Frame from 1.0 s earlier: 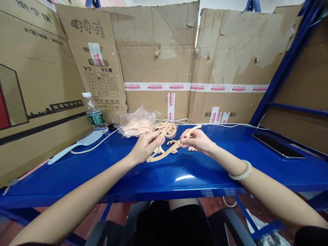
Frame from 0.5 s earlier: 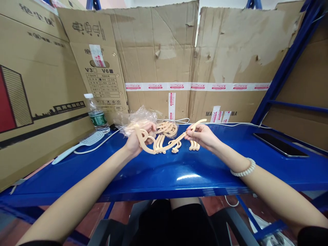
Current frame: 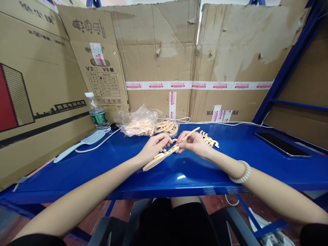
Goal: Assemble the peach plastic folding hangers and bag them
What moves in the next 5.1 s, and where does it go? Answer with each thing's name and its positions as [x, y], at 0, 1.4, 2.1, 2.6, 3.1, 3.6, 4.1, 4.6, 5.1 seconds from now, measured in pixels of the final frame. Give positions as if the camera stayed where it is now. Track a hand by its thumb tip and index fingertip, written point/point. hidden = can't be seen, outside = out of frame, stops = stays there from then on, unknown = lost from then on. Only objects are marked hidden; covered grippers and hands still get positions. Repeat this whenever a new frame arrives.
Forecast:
peach plastic folding hanger: [170, 150] [171, 156] [162, 156] [161, 146] [161, 145] [160, 146] [167, 136] [173, 143] [167, 145]
left hand: [173, 139]/[171, 143] [174, 149]/[172, 157] [175, 144]/[176, 150] [164, 137]/[167, 131] [161, 132]/[165, 125] [155, 129]/[166, 130] [158, 145]/[162, 132] [172, 142]/[169, 144] [168, 139]/[165, 146]
right hand: [177, 146]/[179, 143] [182, 151]/[176, 154] [196, 125]/[192, 128] [212, 138]/[208, 133] [175, 155]/[168, 150] [173, 152]/[173, 150] [176, 147]/[179, 147] [174, 161]/[176, 160] [175, 154]/[177, 157]

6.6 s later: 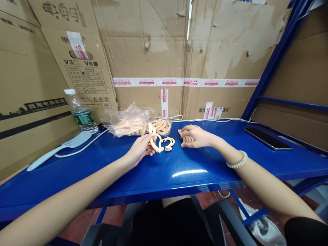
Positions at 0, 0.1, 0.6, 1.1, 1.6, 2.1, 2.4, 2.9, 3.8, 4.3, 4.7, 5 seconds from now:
peach plastic folding hanger: [155, 141] [156, 141] [161, 145] [162, 148] [166, 144] [163, 152] [157, 156] [158, 153] [158, 147] [164, 153] [163, 153] [162, 155]
left hand: [154, 132]/[155, 140] [154, 133]/[155, 141] [165, 140]/[163, 145] [163, 141]/[164, 143] [162, 145]/[161, 140] [163, 150]/[161, 151] [162, 148]/[159, 152] unknown
right hand: [183, 145]/[181, 141] [185, 142]/[182, 140] [174, 150]/[165, 149] [172, 144]/[165, 139] [169, 144]/[173, 147] [167, 149]/[171, 155] [167, 151]/[170, 157] [195, 125]/[194, 126] [168, 159]/[167, 153] [167, 155]/[171, 154] [166, 158]/[168, 156] [165, 161]/[165, 161]

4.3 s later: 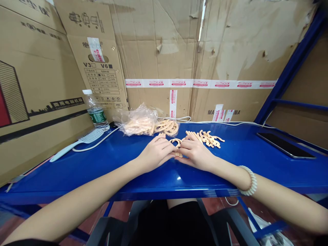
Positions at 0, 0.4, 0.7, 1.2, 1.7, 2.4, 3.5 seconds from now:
peach plastic folding hanger: [172, 153] [170, 153] [169, 155] [156, 145] [154, 144] [151, 140] [158, 144]
bunch of peach hanger arms: [161, 136] [161, 136] [161, 136] [161, 136] [161, 136] [161, 136] [165, 143]
left hand: [176, 154]/[175, 154] [175, 157]/[171, 157] [173, 159]/[168, 159] [158, 145]/[157, 147] [155, 151]/[158, 149] [144, 150]/[150, 146] [157, 150]/[159, 144]
right hand: [175, 156]/[179, 155] [173, 159]/[176, 156] [172, 161]/[172, 161] [181, 140]/[177, 142] [177, 144]/[174, 144] [175, 148]/[174, 147] [174, 149]/[172, 146]

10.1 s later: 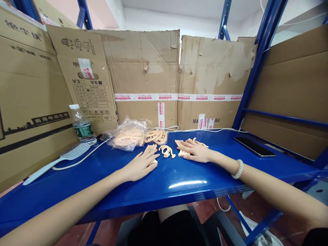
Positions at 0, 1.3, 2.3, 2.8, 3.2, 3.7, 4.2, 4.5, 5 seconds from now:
bunch of peach hanger arms: [183, 148] [186, 145] [189, 149] [185, 144] [183, 142] stops
left hand: [157, 164]/[160, 155] [154, 156]/[157, 148] [150, 162]/[155, 151] [155, 158]/[159, 151] [155, 154]/[159, 148] [154, 155]/[158, 144] [143, 155]/[147, 156] [145, 155]/[147, 156] [144, 149]/[147, 149]
right hand: [183, 157]/[177, 148] [167, 152]/[163, 145] [185, 160]/[181, 144] [181, 150]/[178, 141] [180, 147]/[177, 136] [175, 152]/[174, 150] [174, 149]/[174, 151] [177, 138]/[178, 139] [179, 137]/[181, 136]

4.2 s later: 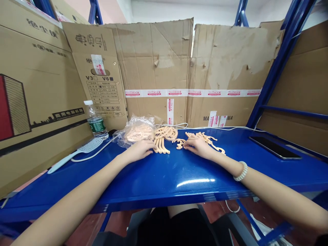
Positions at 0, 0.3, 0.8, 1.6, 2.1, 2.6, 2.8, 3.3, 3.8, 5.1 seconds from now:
peach hanger hook: [180, 143] [180, 143] [180, 143] [182, 141] [181, 144] [180, 152] [180, 150] [181, 146] [179, 144] [171, 144]
peach hanger arm: [155, 146] [156, 146] [158, 145] [169, 142] [161, 151] [162, 157] [163, 157] [161, 152] [163, 147] [158, 147]
left hand: [153, 151]/[157, 152] [155, 150]/[157, 152] [154, 144]/[158, 145] [170, 156]/[166, 139] [175, 159]/[168, 158] [175, 160]/[171, 162] [175, 160]/[171, 163] [177, 158]/[171, 158] [180, 158]/[173, 154] [175, 157]/[172, 153]
right hand: [184, 146]/[184, 148] [189, 135]/[188, 136] [191, 133]/[192, 133] [180, 148]/[185, 145] [179, 153]/[180, 153] [178, 157]/[178, 157] [177, 157]/[178, 157] [175, 156]/[178, 154] [176, 154]/[176, 153] [192, 135]/[192, 131]

